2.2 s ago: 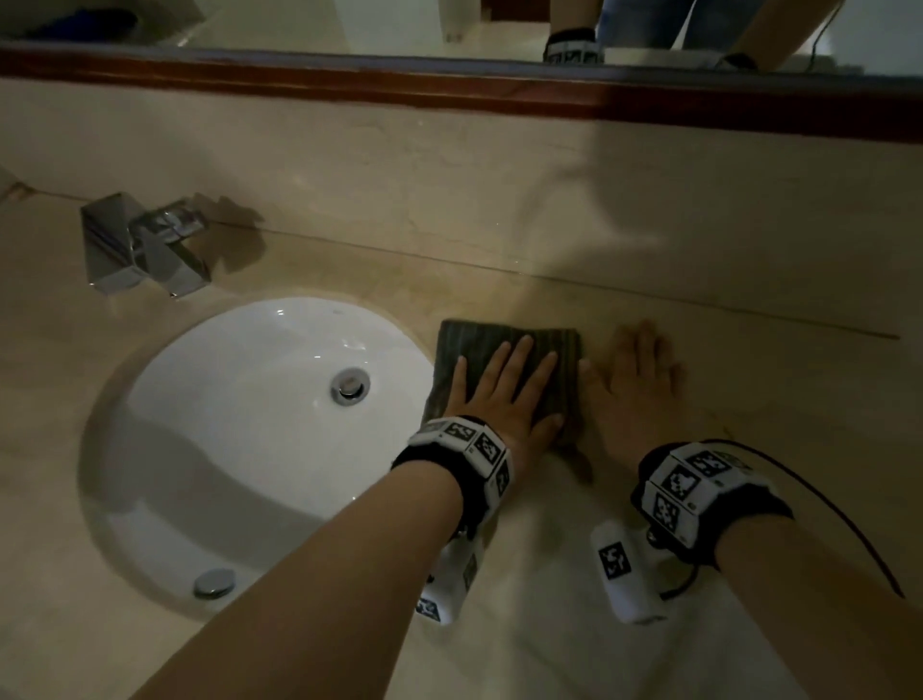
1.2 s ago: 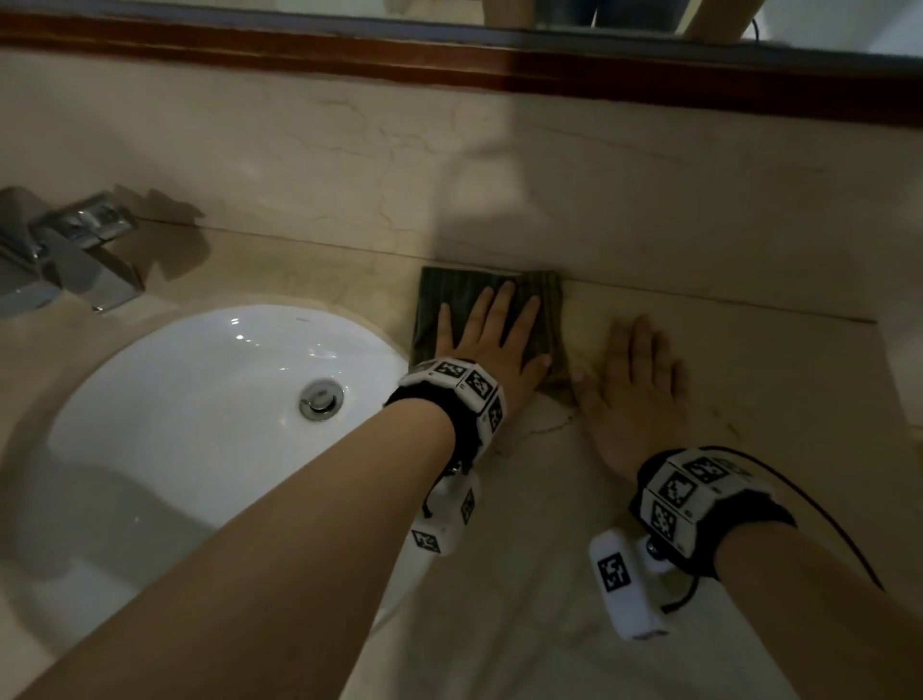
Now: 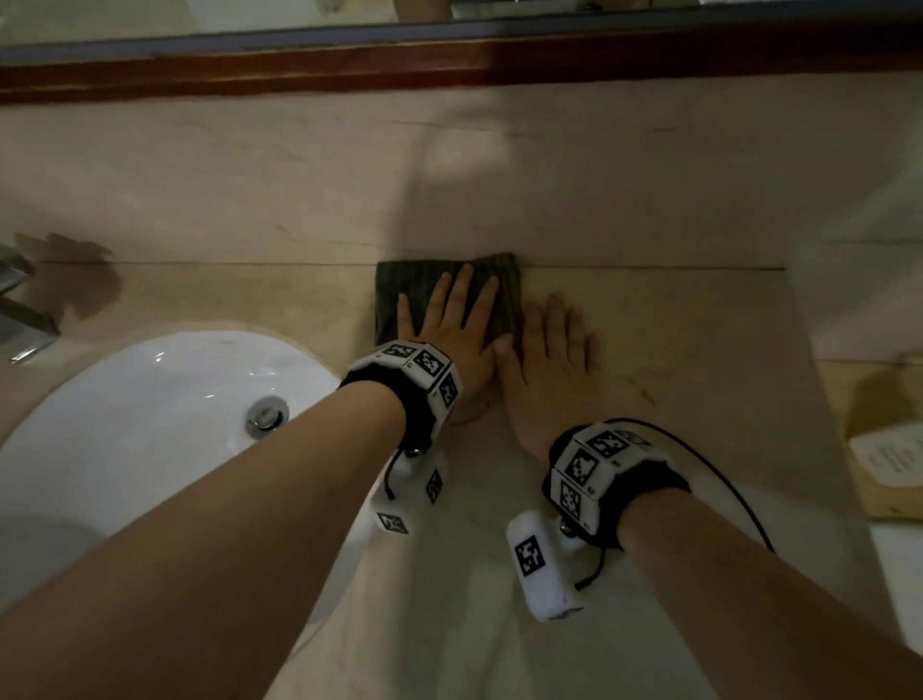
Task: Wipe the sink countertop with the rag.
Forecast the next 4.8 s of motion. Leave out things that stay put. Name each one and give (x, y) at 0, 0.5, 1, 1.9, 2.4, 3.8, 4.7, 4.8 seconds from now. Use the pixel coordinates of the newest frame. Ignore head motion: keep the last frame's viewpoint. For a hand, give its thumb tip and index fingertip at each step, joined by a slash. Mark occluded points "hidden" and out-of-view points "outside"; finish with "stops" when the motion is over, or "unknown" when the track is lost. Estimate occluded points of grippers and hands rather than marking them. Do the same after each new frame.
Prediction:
dark green rag: (448, 310) (446, 315) (423, 381) (453, 318) (444, 323) (419, 306) (376, 358) (375, 356)
left hand: (505, 332)/(494, 278) (497, 338)/(492, 283) (479, 411)/(470, 344) (506, 343)/(501, 284) (494, 356)/(489, 294) (471, 331)/(459, 272) (416, 388)/(417, 325) (415, 388)/(416, 325)
right hand: (503, 342)/(536, 302) (497, 345)/(534, 302) (500, 356)/(536, 302) (516, 349)/(533, 299) (514, 349)/(532, 299) (489, 358)/(533, 304) (462, 361)/(508, 317) (457, 357)/(501, 320)

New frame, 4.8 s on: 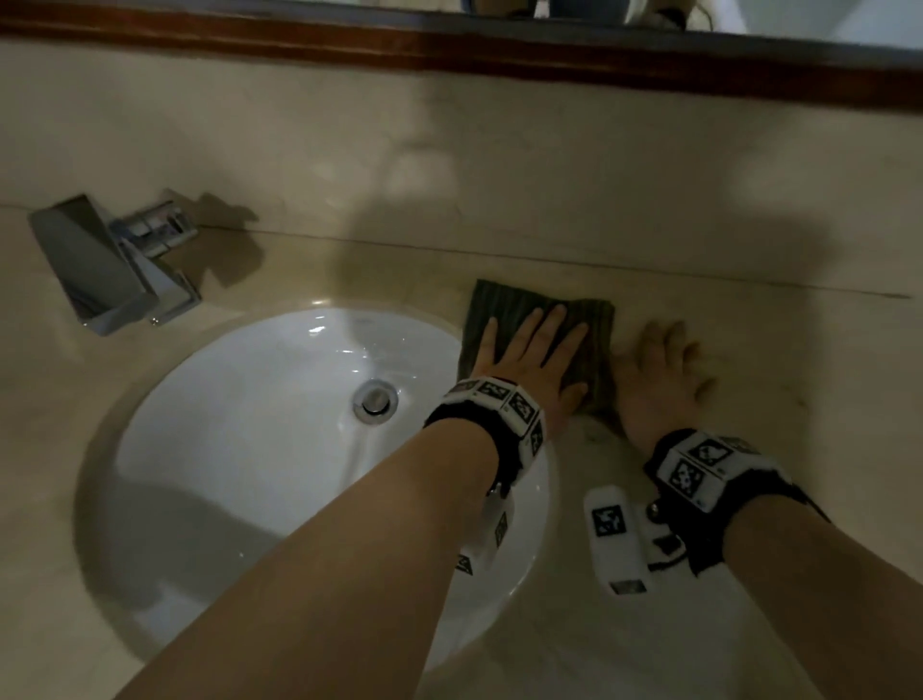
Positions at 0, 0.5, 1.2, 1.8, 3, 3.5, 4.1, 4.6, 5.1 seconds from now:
dark green rag: (538, 346) (537, 327) (535, 297) (488, 325) (416, 287) (500, 299) (547, 302) stops
left hand: (584, 380)/(582, 320) (588, 359)/(584, 302) (585, 324)/(577, 271) (529, 356)/(530, 301) (458, 311)/(456, 260) (552, 326)/(542, 274) (557, 306)/(546, 253) (474, 329)/(444, 279) (479, 340)/(449, 279)
right hand: (617, 353)/(655, 321) (613, 355)/(658, 322) (601, 361)/(658, 323) (610, 365)/(654, 323) (613, 366)/(657, 323) (608, 365)/(659, 321) (614, 362)/(662, 322) (489, 313)/(504, 267) (474, 295)/(494, 254)

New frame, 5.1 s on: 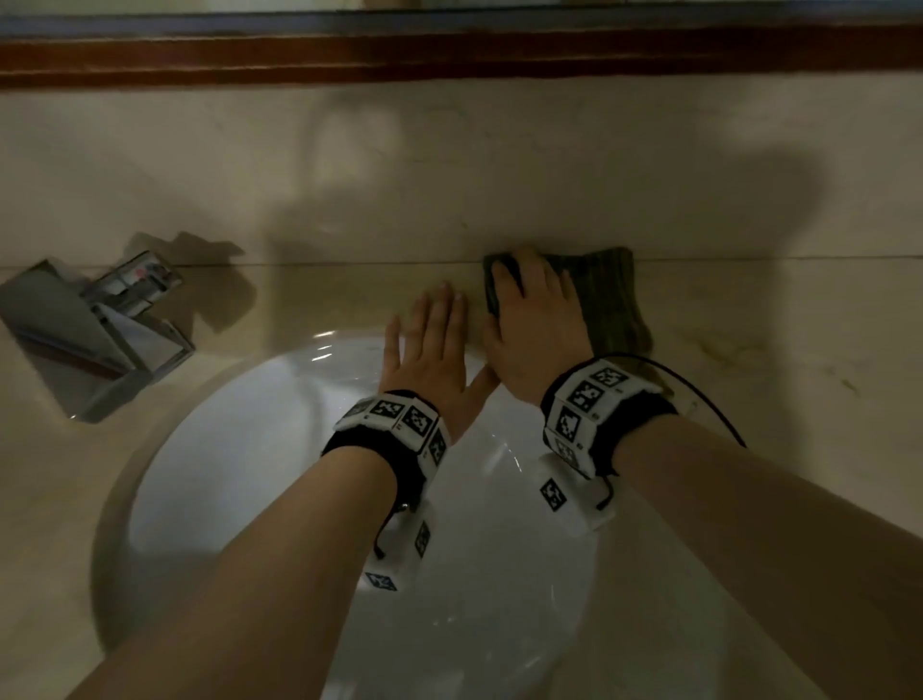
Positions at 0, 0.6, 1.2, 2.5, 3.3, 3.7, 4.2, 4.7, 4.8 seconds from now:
dark green rag: (565, 306) (585, 306) (759, 306) (916, 303) (590, 303) (460, 303) (455, 305) stops
left hand: (499, 359)/(457, 295) (523, 335)/(459, 292) (684, 347)/(599, 291) (690, 340)/(594, 291) (433, 353)/(401, 296) (380, 387)/(374, 295) (468, 319)/(463, 272) (522, 329)/(510, 275) (512, 330)/(504, 275)
right hand: (487, 311)/(502, 262) (535, 302)/(537, 259) (731, 304)/(732, 254) (858, 298)/(885, 258) (499, 332)/(508, 274) (372, 324)/(384, 270) (552, 284)/(534, 261) (565, 330)/(572, 265) (565, 329)/(573, 266)

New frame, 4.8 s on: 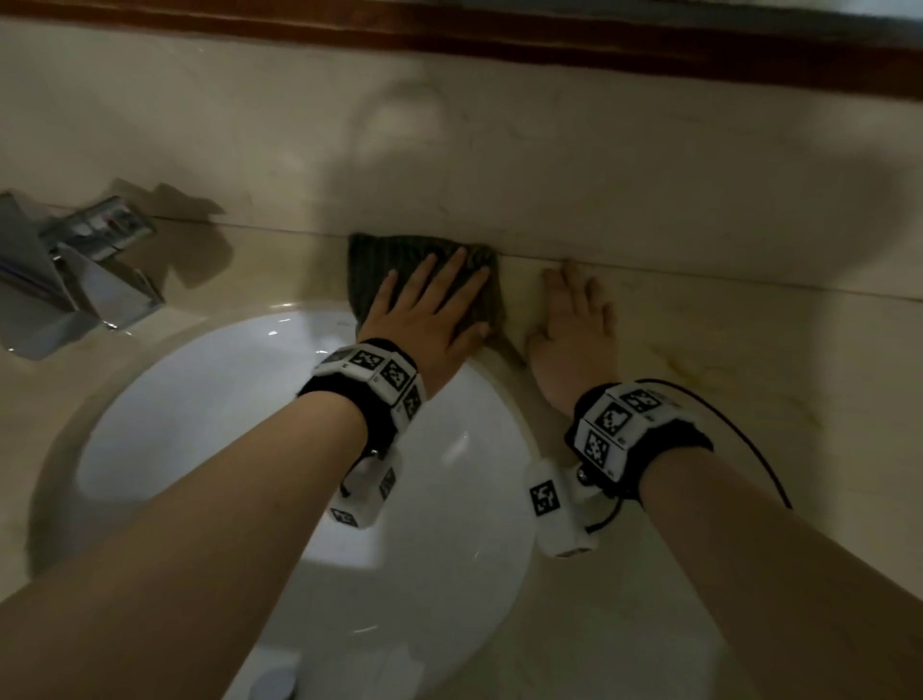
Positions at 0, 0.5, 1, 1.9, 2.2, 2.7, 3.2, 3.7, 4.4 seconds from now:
dark green rag: (424, 290) (230, 277) (226, 272) (228, 294) (242, 295) (257, 281) (358, 305) (464, 294) (539, 391)
left hand: (482, 321)/(483, 265) (299, 288)/(287, 237) (293, 276)/(267, 228) (304, 304)/(283, 250) (330, 313)/(305, 255) (341, 292)/(319, 238) (430, 338)/(420, 278) (533, 325)/(535, 272) (620, 444)/(612, 369)
right hand: (538, 328)/(554, 265) (538, 329)/(552, 267) (445, 314)/(476, 261) (409, 331)/(456, 268) (412, 338)/(458, 271) (422, 363)/(459, 278) (443, 334)/(475, 268) (583, 334)/(578, 292) (648, 374)/(660, 317)

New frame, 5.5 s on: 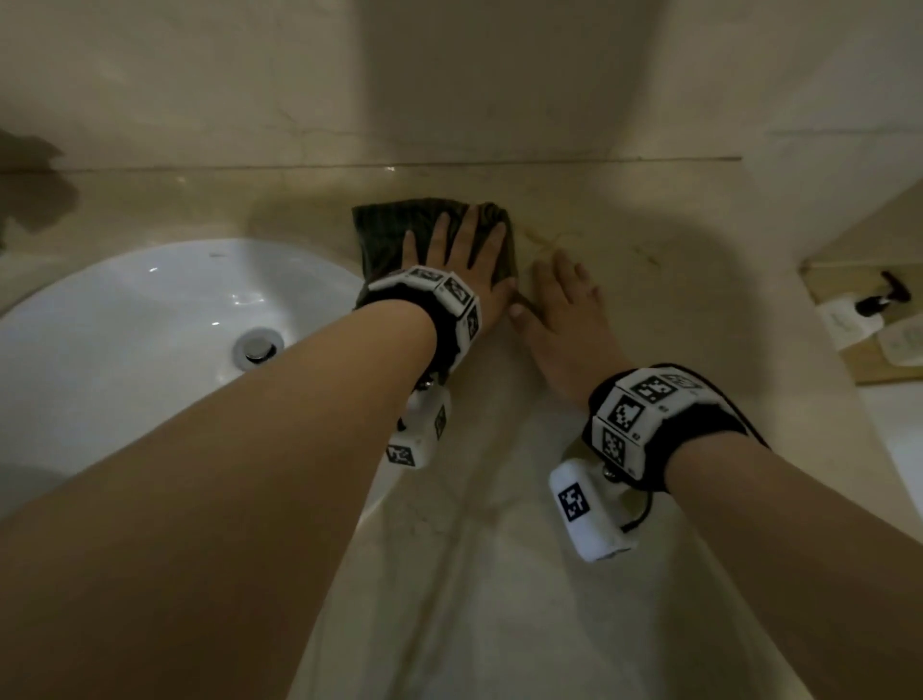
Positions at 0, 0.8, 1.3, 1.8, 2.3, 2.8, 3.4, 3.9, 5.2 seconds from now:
dark green rag: (434, 255) (460, 402) (465, 458) (470, 327) (392, 196) (389, 219) (462, 370) (467, 501) outside
left hand: (516, 276)/(499, 222) (542, 429)/(526, 356) (564, 500)/(545, 416) (556, 349)/(533, 288) (463, 221)/(450, 177) (459, 243)/(452, 195) (541, 404)/(532, 335) (571, 538)/(552, 452) outside/(455, 673)

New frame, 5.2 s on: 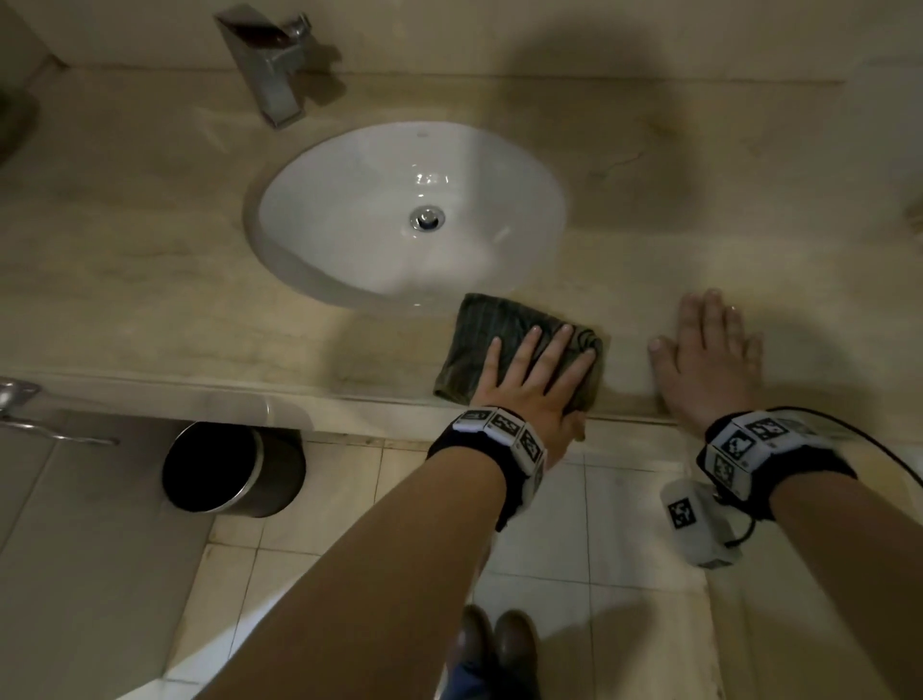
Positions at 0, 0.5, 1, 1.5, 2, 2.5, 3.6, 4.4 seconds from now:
dark green rag: (519, 355) (500, 354) (376, 348) (326, 344) (339, 340) (305, 319) (291, 329) (288, 342)
left hand: (585, 408)/(590, 345) (565, 404)/(569, 345) (430, 410)/(432, 331) (300, 347)/(295, 283) (234, 333)/(220, 284) (228, 332)/(221, 285) (236, 336)/(224, 291) (224, 333)/(218, 289)
right hand: (656, 340)/(689, 298) (595, 354)/(607, 300) (360, 367)/(375, 324) (314, 329)/(323, 293) (277, 353)/(304, 302) (245, 329)/(268, 279) (242, 336)/(266, 286) (240, 353)/(261, 301)

